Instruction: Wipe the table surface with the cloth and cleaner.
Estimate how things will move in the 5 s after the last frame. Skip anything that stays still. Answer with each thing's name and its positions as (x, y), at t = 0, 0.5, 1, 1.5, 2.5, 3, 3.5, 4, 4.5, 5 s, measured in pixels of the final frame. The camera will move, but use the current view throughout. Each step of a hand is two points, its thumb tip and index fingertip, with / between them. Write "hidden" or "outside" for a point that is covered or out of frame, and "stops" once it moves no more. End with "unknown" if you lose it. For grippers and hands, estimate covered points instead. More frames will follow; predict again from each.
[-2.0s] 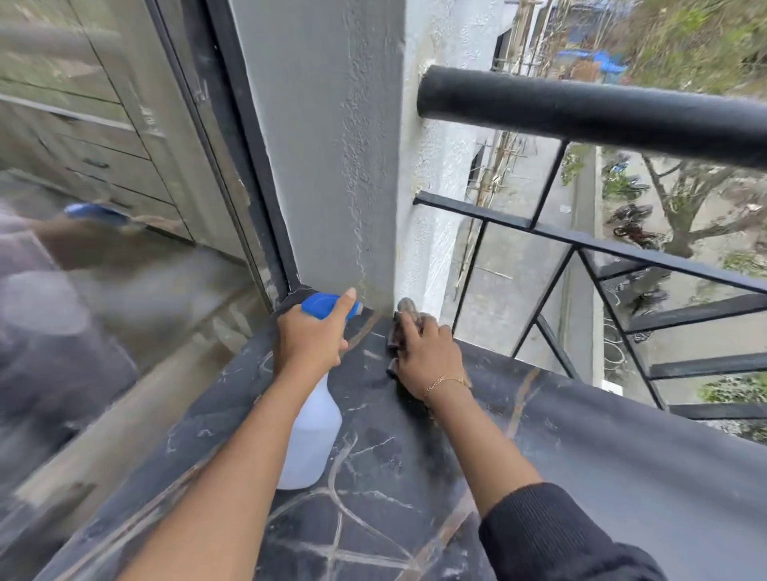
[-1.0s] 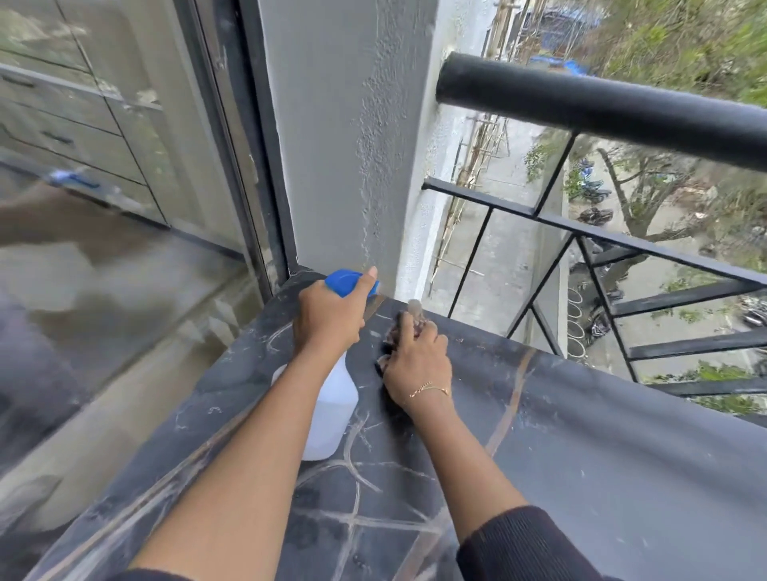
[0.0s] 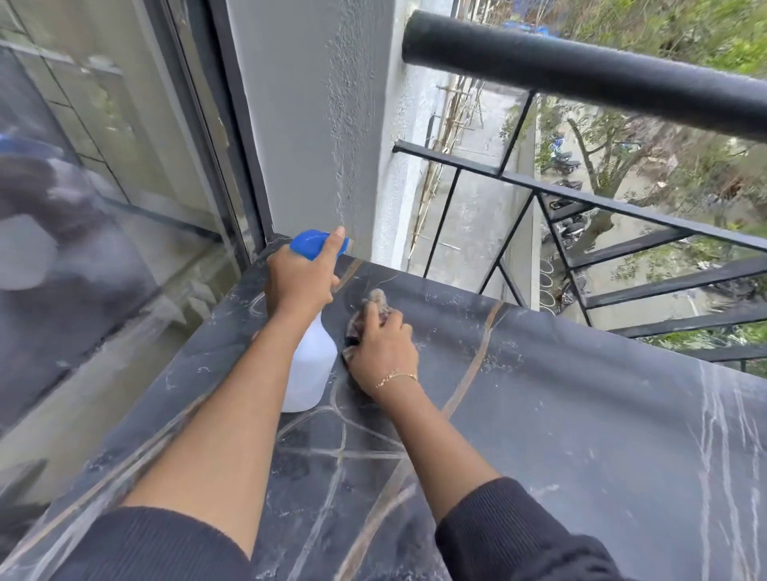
white spray bottle with blue nozzle: (312, 335) (286, 428) (256, 497) (246, 455) (242, 408) (245, 409) (244, 406) (245, 417) (145, 502) outside
brown checkered cloth: (366, 321) (483, 363) (518, 425) (504, 432) (366, 377) (460, 435) (294, 377) (450, 459) (272, 415) (473, 467)
left hand: (337, 226)/(335, 259) (366, 313)/(362, 340) (331, 365)/(314, 391) (300, 322)/(283, 359) (271, 280)/(272, 303) (267, 283)/(275, 304) (266, 282)/(275, 308) (276, 295)/(280, 313) (214, 349)/(210, 376) (330, 487)/(309, 515)
right hand: (351, 344)/(372, 297) (473, 339)/(479, 320) (519, 397)/(522, 390) (490, 446)/(538, 408) (383, 406)/(371, 356) (435, 465)/(473, 426) (302, 413)/(303, 355) (448, 493)/(474, 444) (273, 418)/(264, 377) (484, 466)/(467, 437)

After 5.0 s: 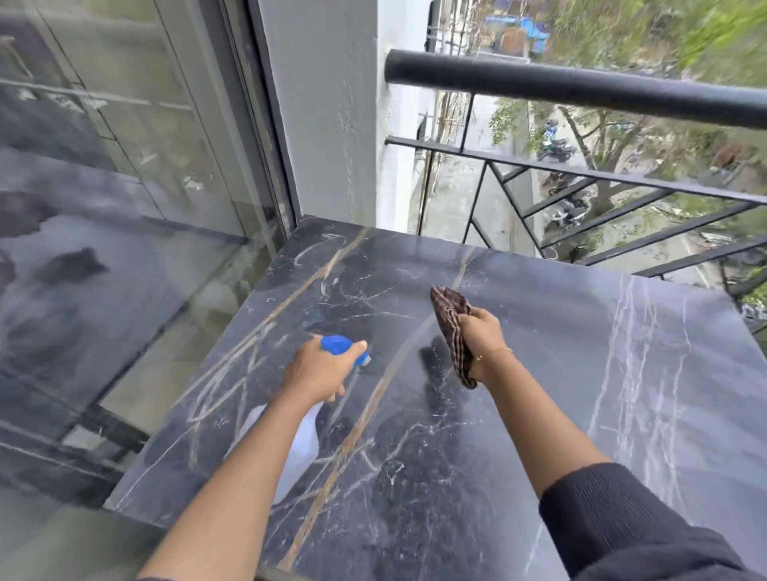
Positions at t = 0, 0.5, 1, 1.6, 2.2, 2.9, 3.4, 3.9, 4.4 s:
white spray bottle with blue nozzle: (302, 424) (243, 410) (258, 366) (260, 368) (247, 372) (242, 376) (237, 370) (205, 426) (224, 542)
brown checkered cloth: (453, 331) (465, 358) (398, 329) (384, 350) (349, 359) (397, 383) (334, 380) (335, 338) (432, 408)
left hand: (362, 341)/(351, 362) (285, 315)/(270, 342) (279, 278)/(283, 296) (281, 278)/(283, 301) (263, 282)/(273, 296) (248, 283)/(260, 297) (240, 279)/(254, 292) (236, 313)/(248, 329) (298, 416)/(294, 453)
right hand: (458, 326)/(448, 315) (466, 381)/(481, 360) (393, 349)/(419, 319) (394, 373)/(397, 334) (356, 368)/(369, 340) (409, 403)/(410, 362) (335, 396)/(353, 365) (337, 331)/(328, 329) (418, 381)/(408, 392)

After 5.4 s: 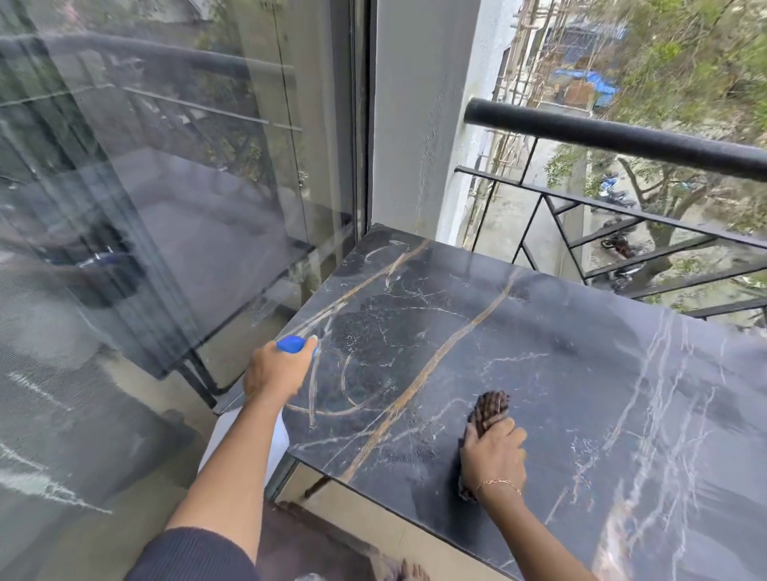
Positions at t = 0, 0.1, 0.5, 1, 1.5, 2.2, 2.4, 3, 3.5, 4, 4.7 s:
white spray bottle with blue nozzle: (266, 417) (269, 407) (282, 372) (282, 377) (276, 377) (274, 374) (276, 375) (275, 380) (236, 413) outside outside
brown checkered cloth: (485, 422) (458, 409) (360, 336) (411, 379) (483, 437) (316, 370) (360, 397) (447, 443) (320, 392) (484, 449) (458, 500)
left hand: (313, 333)/(300, 360) (311, 326)/(296, 352) (306, 291)/(301, 318) (292, 294)/(294, 309) (288, 296)/(294, 309) (289, 295)/(295, 307) (289, 296)/(294, 309) (284, 296)/(289, 310) (264, 318)/(270, 331) (332, 461)/(318, 496) (255, 446)/(247, 479)
right hand: (471, 429)/(506, 429) (445, 416)/(485, 406) (353, 346)/(375, 333) (406, 390)/(420, 377) (472, 451)/(503, 443) (319, 386)/(330, 358) (362, 410)/(368, 387) (443, 455)/(465, 442) (315, 383)/(333, 374) (478, 435)/(483, 431) (452, 503)/(480, 478)

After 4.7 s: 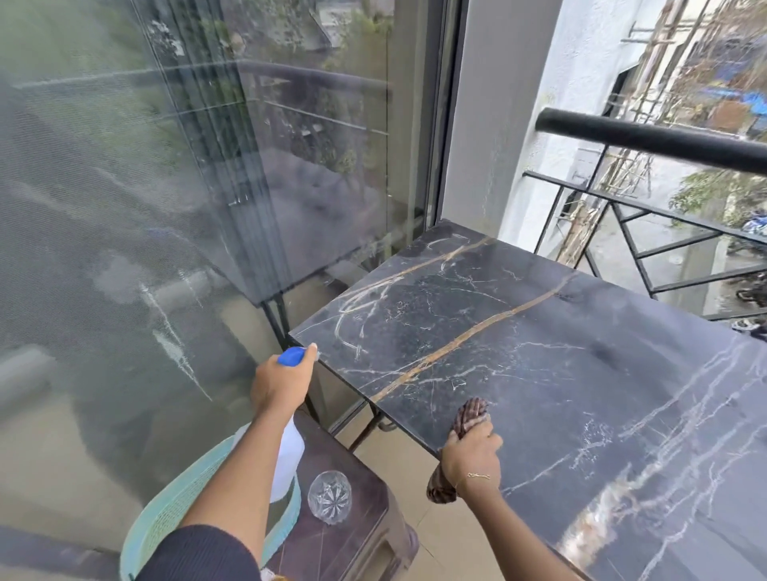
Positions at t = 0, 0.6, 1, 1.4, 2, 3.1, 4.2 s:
white spray bottle with blue nozzle: (283, 431) (272, 368) (294, 382) (291, 396) (317, 311) (424, 246) (408, 239)
brown checkered cloth: (461, 435) (347, 334) (388, 371) (380, 367) (389, 309) (527, 246) (456, 233)
left hand: (314, 340)/(304, 366) (300, 299)/(293, 319) (318, 307)/(312, 327) (314, 321)/(308, 344) (350, 251)/(347, 267) (451, 208)/(440, 222) (430, 194)/(421, 209)
right hand: (455, 433)/(485, 425) (344, 343)/(365, 320) (385, 379)/(400, 355) (372, 377)/(398, 351) (387, 297)/(399, 299) (527, 233)/(535, 237) (455, 236)/(460, 227)

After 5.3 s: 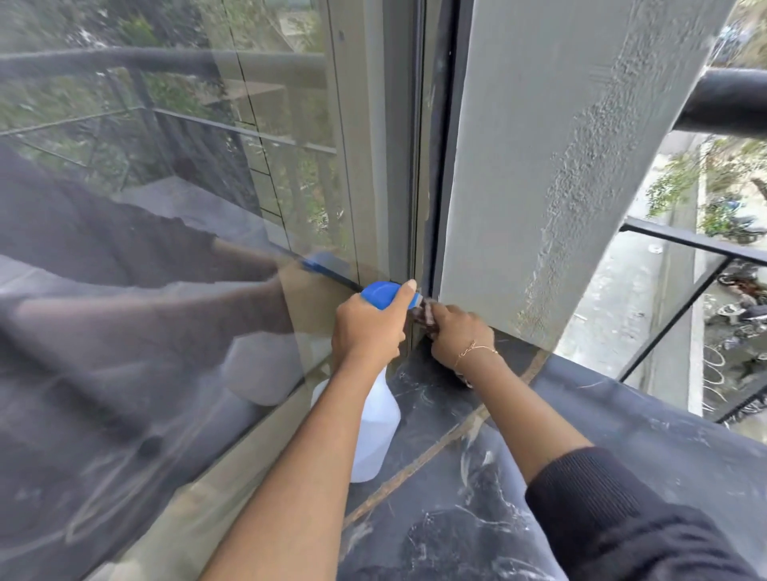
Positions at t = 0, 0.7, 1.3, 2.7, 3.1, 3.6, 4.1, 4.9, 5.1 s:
white spray bottle with blue nozzle: (374, 391) (369, 392) (346, 550) (323, 492) (306, 486) (297, 480) (286, 483) (302, 489) (309, 492)
brown checkered cloth: (429, 321) (436, 383) (664, 448) (435, 419) (463, 372) (432, 397) (415, 422) (576, 511) (537, 507)
left hand: (410, 278)/(404, 310) (406, 278)/(397, 307) (432, 404)/(404, 429) (377, 347)/(368, 380) (352, 344)/(347, 376) (340, 340)/(339, 368) (330, 344)/(329, 377) (355, 350)/(352, 375) (359, 353)/(357, 378)
right hand: (437, 332)/(432, 304) (442, 378)/(424, 356) (660, 429)/(656, 398) (452, 439)/(439, 391) (475, 392)/(473, 350) (445, 412)/(437, 371) (425, 437)/(410, 396) (585, 541)/(592, 497) (539, 543)/(552, 500)

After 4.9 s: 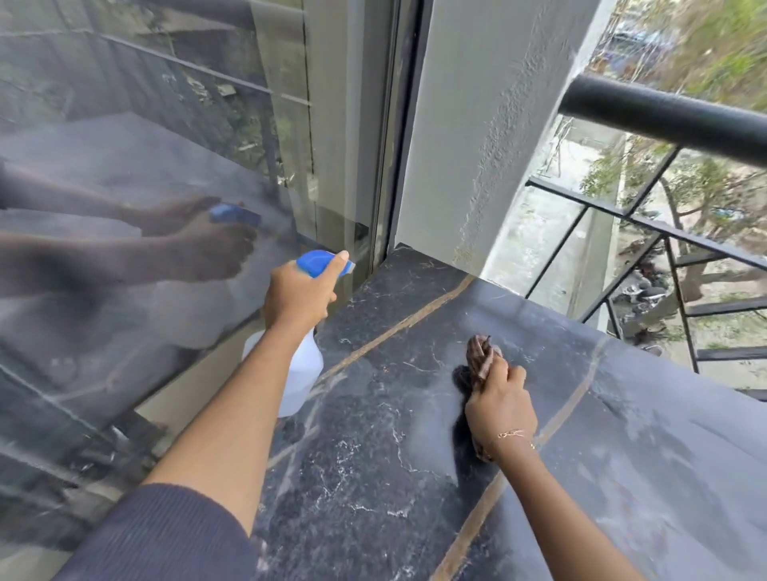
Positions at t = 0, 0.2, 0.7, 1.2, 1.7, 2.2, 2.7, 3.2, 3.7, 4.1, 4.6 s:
white spray bottle with blue nozzle: (301, 344) (305, 346) (312, 346) (246, 455) (200, 490) (205, 453) (208, 428) (202, 435) (204, 438) (203, 435) (196, 436)
brown checkered cloth: (481, 367) (457, 364) (349, 346) (442, 354) (457, 396) (423, 401) (307, 330) (343, 353) (359, 378) (315, 416) (255, 406)
left hand: (341, 248)/(335, 271) (343, 250)/(339, 273) (350, 252)/(348, 280) (320, 339)/(311, 366) (266, 353)/(255, 392) (251, 321)/(238, 355) (241, 300)/(246, 332) (228, 304)/(241, 327) (241, 306)/(252, 323) (242, 304)/(251, 324) (221, 305)/(236, 323)
right hand: (484, 381)/(491, 359) (456, 383)/(466, 361) (331, 317)/(327, 312) (441, 346)/(437, 326) (453, 380)/(454, 365) (425, 418)/(443, 380) (317, 351)/(323, 312) (350, 363)/(344, 324) (366, 393)/(358, 356) (329, 431)/(312, 387) (269, 419)/(258, 389)

